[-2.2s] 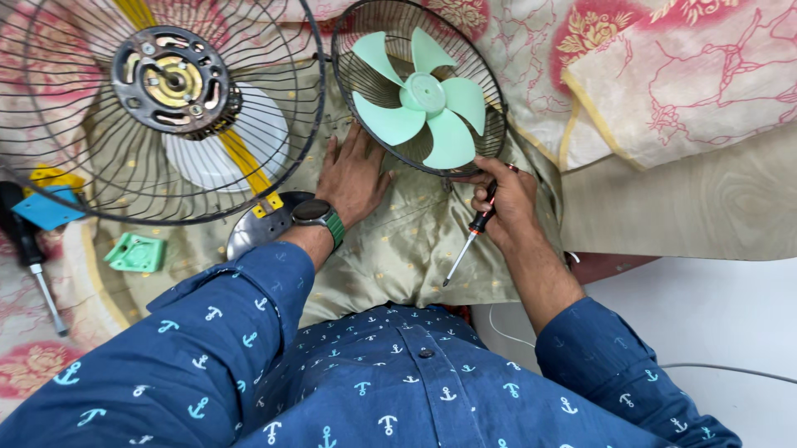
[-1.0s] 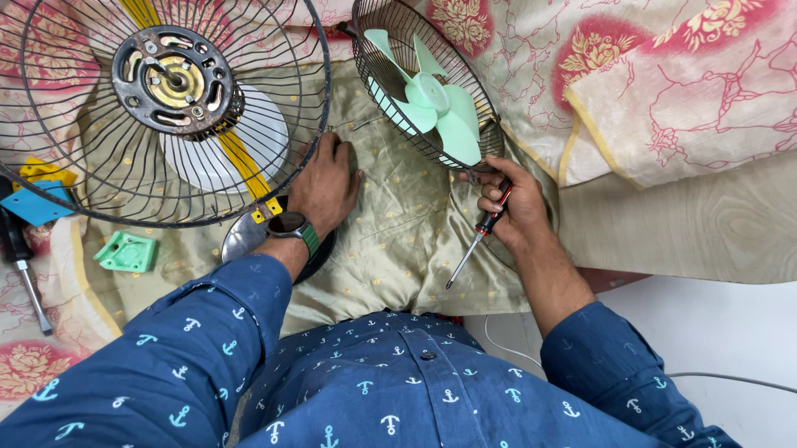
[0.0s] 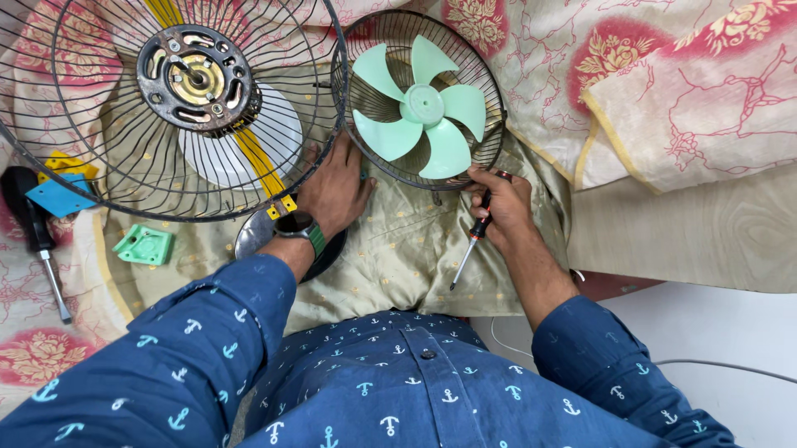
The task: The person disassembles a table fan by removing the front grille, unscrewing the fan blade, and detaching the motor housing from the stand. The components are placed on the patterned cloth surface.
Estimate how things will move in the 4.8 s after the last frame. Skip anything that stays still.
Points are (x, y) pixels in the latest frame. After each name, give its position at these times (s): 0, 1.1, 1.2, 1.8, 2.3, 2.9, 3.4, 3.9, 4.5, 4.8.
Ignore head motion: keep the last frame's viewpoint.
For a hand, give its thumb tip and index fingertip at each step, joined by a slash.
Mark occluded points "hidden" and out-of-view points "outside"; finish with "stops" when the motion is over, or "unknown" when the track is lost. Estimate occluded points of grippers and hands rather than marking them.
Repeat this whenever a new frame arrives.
small black wire grille with mint green fan blade: (422, 102) (393, 105) (392, 106) (392, 101) (390, 103) stops
red and black handled screwdriver: (477, 231) (446, 227) (445, 227) (444, 225) (444, 227) (441, 232) (438, 252) (410, 220) (422, 222) (402, 215)
small blue plastic clip: hidden (362, 222) (362, 222) (362, 222) (362, 222) (362, 222) (362, 222) (362, 222) (337, 231) (309, 238)
left hand: (374, 180)/(358, 133) (360, 216)/(342, 167) (368, 224)/(351, 173) (370, 224)/(351, 173) (390, 242)/(381, 190) (364, 236)/(353, 199) (354, 228)/(348, 203) (364, 231)/(366, 210) (351, 208)/(344, 197) (302, 206)/(301, 196)
right hand: (472, 170)/(475, 176) (440, 163)/(447, 169) (439, 162)/(447, 168) (437, 160)/(443, 167) (438, 156)/(447, 164) (436, 166)/(446, 172) (430, 178)/(424, 195) (391, 220)/(386, 205) (375, 201)/(382, 210) (414, 127)/(407, 156)

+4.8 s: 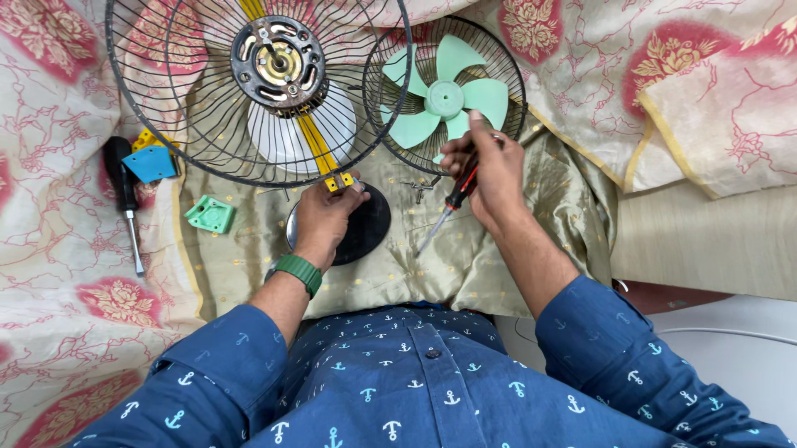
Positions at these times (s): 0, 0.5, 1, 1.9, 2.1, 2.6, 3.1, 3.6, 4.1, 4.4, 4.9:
red and black handled screwdriver: (453, 202) (438, 198) (400, 191) (409, 194) (412, 195) (428, 200) (438, 205) (457, 207) (454, 202) (466, 199) (443, 173)
small blue plastic clip: (384, 185) (348, 192) (360, 188) (367, 194) (371, 195) (367, 198) (394, 196) (400, 187) (387, 176) stops
left hand: (357, 186)/(357, 178) (339, 194)/(343, 185) (355, 191)/(355, 190) (369, 195)/(367, 194) (372, 193)/(371, 194) (369, 204)/(366, 199) (396, 201)/(389, 199) (400, 193)/(395, 181) (385, 181)/(381, 161) (422, 219)/(423, 198) (393, 207)/(403, 200)
right hand: (475, 115)/(464, 144) (473, 122)/(458, 144) (370, 198)/(373, 185) (378, 201)/(378, 198) (381, 201)/(379, 197) (405, 205)/(407, 202) (426, 201)/(425, 195) (444, 206)/(442, 201) (433, 200)/(435, 198) (426, 148)/(429, 179) (493, 83)/(452, 116)

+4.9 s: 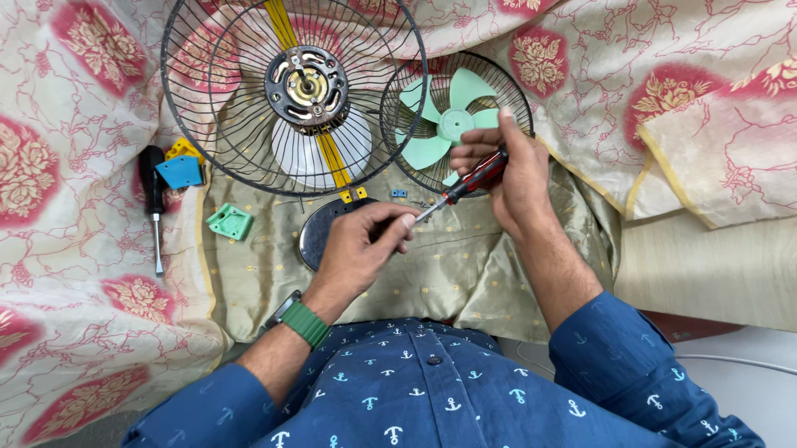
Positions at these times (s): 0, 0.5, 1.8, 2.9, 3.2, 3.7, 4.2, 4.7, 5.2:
red and black handled screwdriver: (457, 190) (442, 187) (464, 55) (488, 114) (495, 100) (492, 57) (486, 61) (485, 20) (388, 22)
table fan with motor and large rear wire grille: (306, 86) (306, 86) (357, 96) (361, 101) (365, 101) (375, 109) (374, 115) (370, 102) (371, 106)
left hand: (410, 220)/(419, 214) (370, 189)/(384, 198) outside/(269, 5) (317, 88)/(324, 80) (311, 81)/(323, 78) (301, 108)/(304, 116) (309, 131)/(307, 125) (202, 52)/(220, 48) (257, 44)/outside
right hand: (508, 109)/(468, 138) (463, 134)/(466, 167) (480, 78)/(473, 66) (453, 129)/(460, 127) (462, 115)/(466, 111) (467, 73)/(467, 70) (463, 73)/(466, 86) (506, 41)/(480, 23) (405, 48)/(419, 6)

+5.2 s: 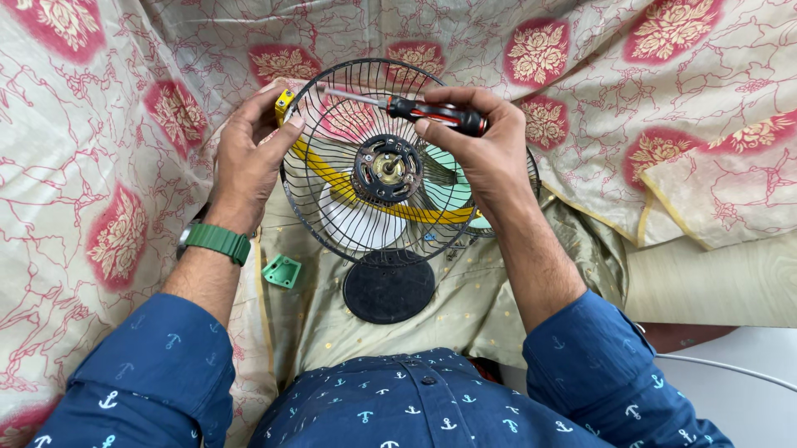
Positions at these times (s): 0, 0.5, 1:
red and black handled screwdriver: (405, 108) (385, 78) (371, 71)
right hand: (418, 127)/(429, 97) (401, 73)/(450, 30) (378, 57)/outside

